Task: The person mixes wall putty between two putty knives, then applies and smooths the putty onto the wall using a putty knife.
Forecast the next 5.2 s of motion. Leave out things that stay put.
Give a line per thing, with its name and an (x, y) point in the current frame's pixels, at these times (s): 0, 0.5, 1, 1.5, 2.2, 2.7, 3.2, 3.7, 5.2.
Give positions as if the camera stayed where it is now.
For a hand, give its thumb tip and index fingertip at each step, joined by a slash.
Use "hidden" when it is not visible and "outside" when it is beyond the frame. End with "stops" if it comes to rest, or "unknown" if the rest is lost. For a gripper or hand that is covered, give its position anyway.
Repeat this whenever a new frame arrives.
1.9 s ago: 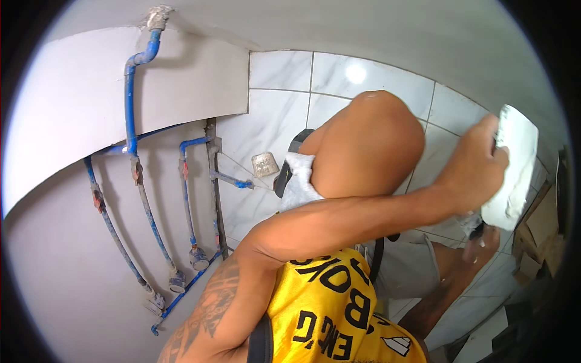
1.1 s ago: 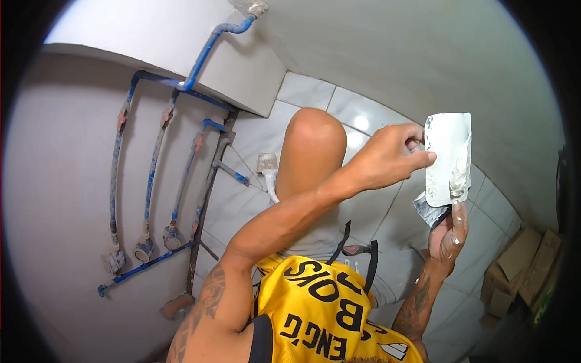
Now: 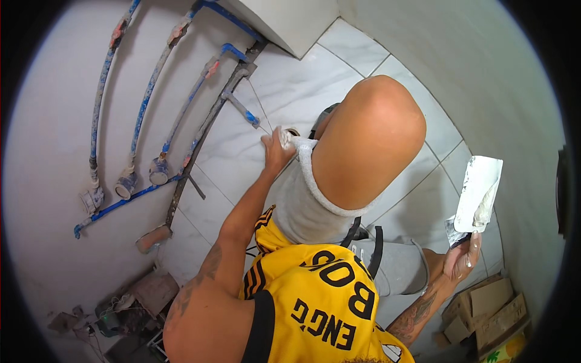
white putty-coated putty knife: (478, 194) (479, 202) (480, 198) (483, 187) (491, 225) hidden outside (358, 358) (376, 255)
steel putty knife with black grip: (455, 233) (454, 237) (453, 233) (470, 250) (530, 228) hidden (544, 272) hidden (441, 342)
left hand: (292, 146)/(275, 129) (299, 149)/(285, 130) (303, 149)/(289, 128) (306, 119)/(286, 110) (339, 280)/(379, 227) unknown
right hand: (477, 236)/(476, 218) (476, 243)/(477, 224) (478, 239)/(479, 220) (500, 244)/(494, 222) (522, 277)/(515, 272) unknown

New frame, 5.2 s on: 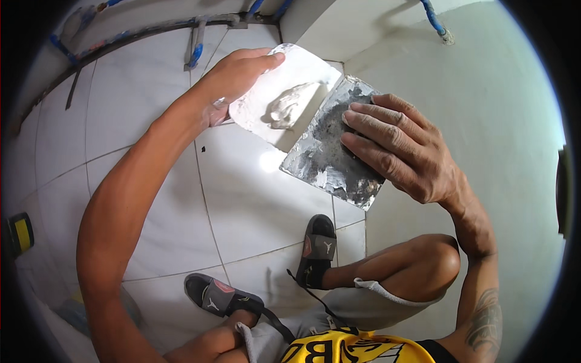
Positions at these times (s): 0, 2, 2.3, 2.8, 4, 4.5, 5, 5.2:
white putty-coated putty knife: (283, 95) (217, 210) (227, 211) (244, 204) (228, 205) (228, 208) (226, 192) (222, 175)
steel putty knife with black grip: (336, 145) (403, 35) (404, 38) (405, 37) (394, 67) (395, 46) (408, 80) (372, 97)
left hand: (283, 58)/(286, 66) (207, 180)/(214, 178) (215, 179)/(224, 180) (235, 171)/(244, 172) (216, 170)/(225, 168) (216, 174)/(224, 173) (207, 155)/(207, 153) (208, 141)/(214, 141)
right hand: (376, 160)/(349, 135) (402, 41)/(402, 40) (404, 44)/(403, 37) (407, 45)/(407, 37) (397, 81)/(399, 76) (396, 52)/(397, 49) (410, 90)/(412, 85) (395, 106)/(387, 97)

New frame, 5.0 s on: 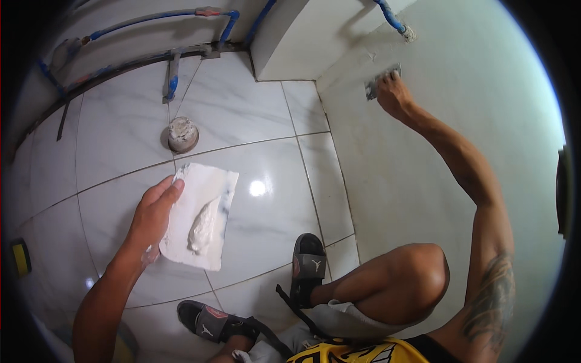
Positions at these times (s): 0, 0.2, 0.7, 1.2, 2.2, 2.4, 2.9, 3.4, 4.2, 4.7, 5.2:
white putty-coated putty knife: (200, 216) (194, 200) (197, 191) (199, 181) (206, 181) (194, 164) (184, 205) (188, 204) (197, 202) (180, 212) (180, 222)
steel putty knife with black grip: (379, 83) (339, 105) (282, 174) (226, 220) (241, 220) (299, 160) (347, 61) (352, 55) (367, 64) (362, 84) (341, 55)
left hand: (176, 180)/(180, 179) (176, 166)/(185, 167) (180, 159)/(192, 160) (182, 155)/(189, 160) (193, 149)/(203, 152) (179, 139)/(192, 141) (167, 176)/(178, 178) (172, 175)/(183, 178) (182, 171)/(192, 172) (164, 182)/(174, 182) (163, 191)/(174, 193)
right hand: (382, 93)/(384, 88) (364, 111)/(355, 103) (311, 170)/(295, 166) (266, 223)/(230, 214) (277, 208)/(252, 201) (329, 153)/(315, 148) (355, 66)/(354, 60) (356, 60)/(356, 53) (371, 76)/(369, 62) (366, 99)/(367, 91) (343, 64)/(346, 61)

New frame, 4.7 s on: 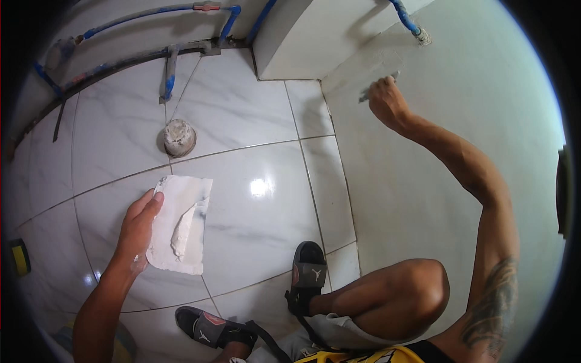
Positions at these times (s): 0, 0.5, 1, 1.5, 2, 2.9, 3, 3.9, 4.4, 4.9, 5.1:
white putty-coated putty knife: (179, 224) (179, 234) (188, 231) (192, 229) (185, 232) (198, 229) (195, 229) (186, 239) (193, 234) stops
steel putty knife with black grip: (375, 87) (354, 55) (363, 65) (377, 78) (374, 76) (386, 56) (392, 62) (359, 56) (367, 61) (384, 80) (388, 95)
left hand: (161, 193)/(172, 191) (160, 203)/(172, 202) (170, 198)/(181, 198) (176, 194)/(189, 193) (168, 200)/(180, 197) (182, 195)/(193, 192) (179, 194)/(190, 191) (168, 208)/(181, 207) (175, 201)/(187, 199) (178, 197)/(189, 193) (171, 196)/(181, 193)
right hand: (378, 103)/(380, 95) (356, 64)/(358, 60) (366, 72)/(369, 65) (381, 91)/(380, 76) (382, 89)/(380, 79) (392, 62)/(393, 52) (397, 70)/(396, 58) (362, 61)/(362, 55) (370, 69)/(371, 62) (386, 92)/(388, 79) (390, 104)/(390, 89)

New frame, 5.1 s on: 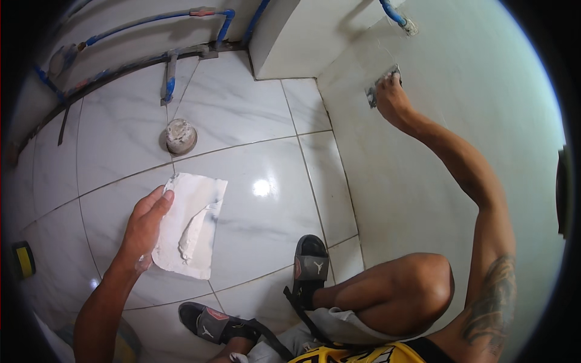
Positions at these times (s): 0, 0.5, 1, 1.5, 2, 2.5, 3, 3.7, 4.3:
white putty-coated putty knife: (190, 225) (188, 227) (195, 222) (192, 213) (210, 206) (198, 209) (168, 162) (237, 134) (234, 148)
steel putty knife with black grip: (379, 87) (368, 37) (384, 55) (382, 90) (311, 137) (286, 142) (211, 236) (299, 135) (312, 144)
left hand: (168, 191)/(179, 189) (170, 193)/(183, 192) (178, 187)/(188, 184) (167, 182)/(177, 180) (195, 181)/(205, 182) (182, 183)/(193, 185) (161, 140)/(185, 143) (208, 102)/(222, 106) (213, 126)/(223, 129)
right hand: (382, 96)/(382, 81) (371, 44)/(369, 40) (393, 63)/(387, 53) (397, 95)/(390, 89) (332, 131)/(318, 129) (304, 149)/(287, 145) (257, 226)/(209, 212) (313, 144)/(296, 125) (329, 121)/(309, 128)

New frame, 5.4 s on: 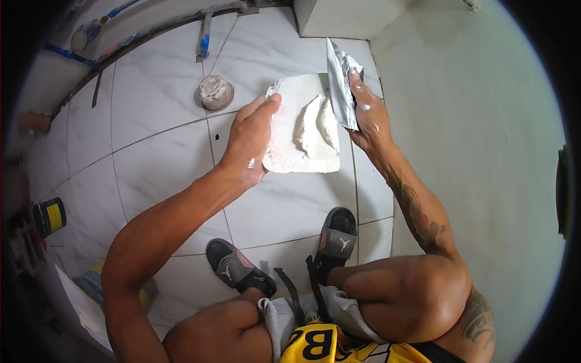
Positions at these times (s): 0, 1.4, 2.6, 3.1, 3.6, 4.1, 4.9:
white putty-coated putty knife: (301, 124) (247, 92) (250, 103) (255, 110) (250, 32) (325, 82) (315, 107)
steel putty knife with black grip: (343, 83) (357, 66) (359, 72) (309, 116) (317, 115) (322, 115) (357, 108)
left hand: (280, 96)/(294, 101) (225, 71)/(247, 73) (225, 80)/(240, 85) (238, 82)/(256, 91) (212, 43)/(214, 24) (280, 108)/(285, 82) (280, 119)/(295, 102)
right hand: (356, 72)/(338, 79) (362, 99)/(353, 79) (369, 97)/(358, 81) (331, 131)/(307, 109) (345, 109)/(330, 109) (345, 107)/(319, 97) (379, 103)/(347, 88)

